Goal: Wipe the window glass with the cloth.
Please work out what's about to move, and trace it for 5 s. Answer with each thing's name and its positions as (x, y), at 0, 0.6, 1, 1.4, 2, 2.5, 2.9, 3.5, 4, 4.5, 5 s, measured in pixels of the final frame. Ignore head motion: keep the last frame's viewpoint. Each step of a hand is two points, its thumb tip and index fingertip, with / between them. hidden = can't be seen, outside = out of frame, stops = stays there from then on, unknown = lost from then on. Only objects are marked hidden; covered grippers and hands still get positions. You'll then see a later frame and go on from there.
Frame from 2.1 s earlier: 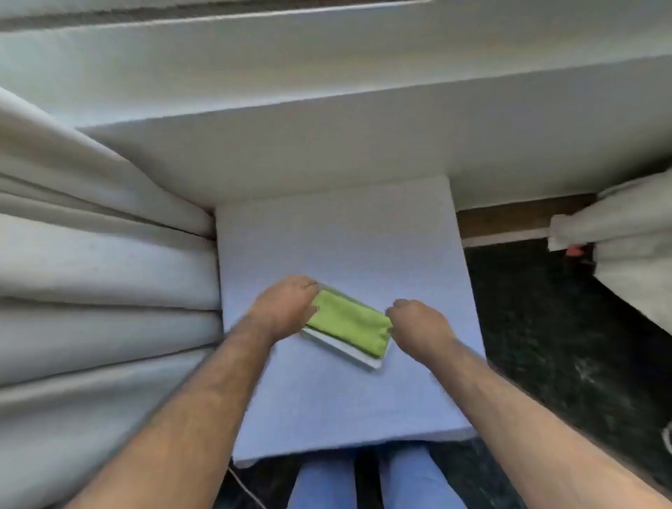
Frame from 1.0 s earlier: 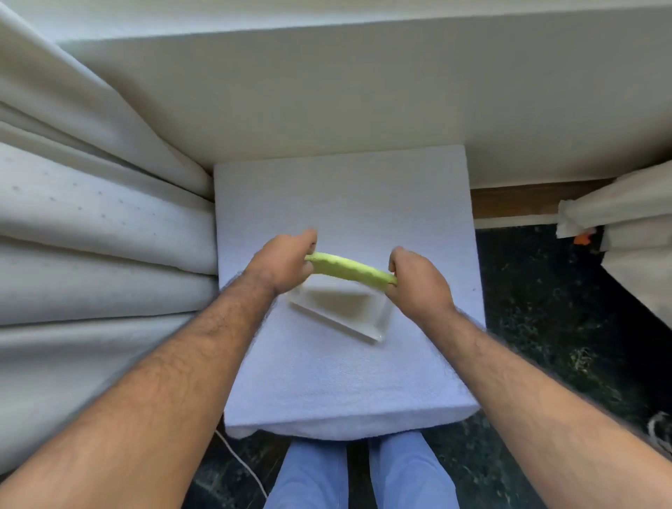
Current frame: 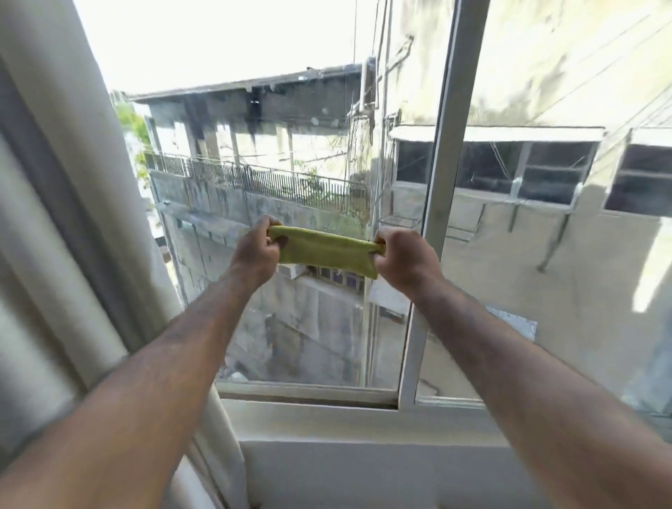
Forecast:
green folded cloth: (327, 250) (257, 121) (260, 119) (255, 115) (240, 100) (218, 115) (339, 112) (320, 53) (383, 157) (358, 148) (281, 83)
left hand: (276, 242)/(280, 231) (229, 57)/(230, 42) (243, 59)/(237, 49) (281, 120)/(255, 91) (261, 96)/(230, 72) (240, 111)/(206, 94) (346, 133)/(355, 102) (343, 63)/(327, 26) (379, 176)/(401, 154) (360, 168)/(369, 139) (313, 102)/(286, 62)
right hand: (379, 254)/(376, 250) (397, 102)/(431, 50) (414, 96)/(459, 46) (424, 94)/(456, 46) (430, 93)/(452, 48) (425, 92)/(452, 48) (429, 93)/(452, 48) (434, 101)/(458, 49) (437, 101)/(457, 46) (438, 98)/(454, 46) (434, 97)/(450, 48)

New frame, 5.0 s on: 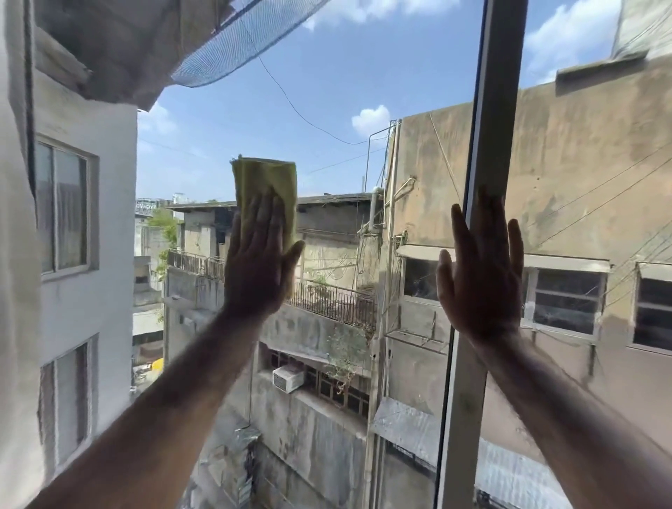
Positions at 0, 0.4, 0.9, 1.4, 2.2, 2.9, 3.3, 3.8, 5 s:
green folded cloth: (265, 220) (259, 202) (317, 237) (329, 236) (230, 250) (189, 228) (306, 282) (354, 240) (311, 252)
left hand: (301, 242)/(273, 199) (299, 212)/(263, 174) (320, 268)/(335, 235) (332, 260)/(342, 227) (248, 269)/(238, 233) (221, 218)/(181, 209) (316, 311)/(316, 274) (373, 278)/(369, 237) (312, 240)/(319, 230)

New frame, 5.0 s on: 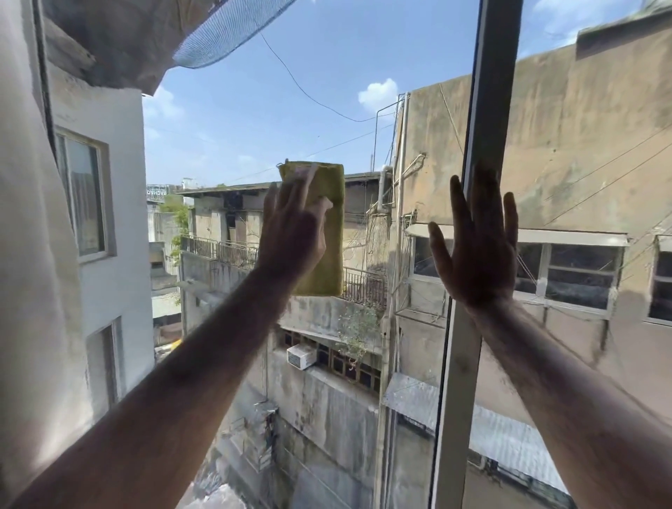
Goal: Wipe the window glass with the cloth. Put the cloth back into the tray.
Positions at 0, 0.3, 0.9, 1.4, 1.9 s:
green folded cloth: (315, 230) (318, 233) (335, 249) (327, 434) outside
left hand: (316, 219)/(322, 208) (320, 212)/(310, 163) (315, 225)/(292, 207) (279, 405)/(281, 404) outside
right hand: (437, 217)/(467, 170) (438, 218)/(466, 171) (398, 248)/(429, 190) (362, 448)/(368, 439) outside

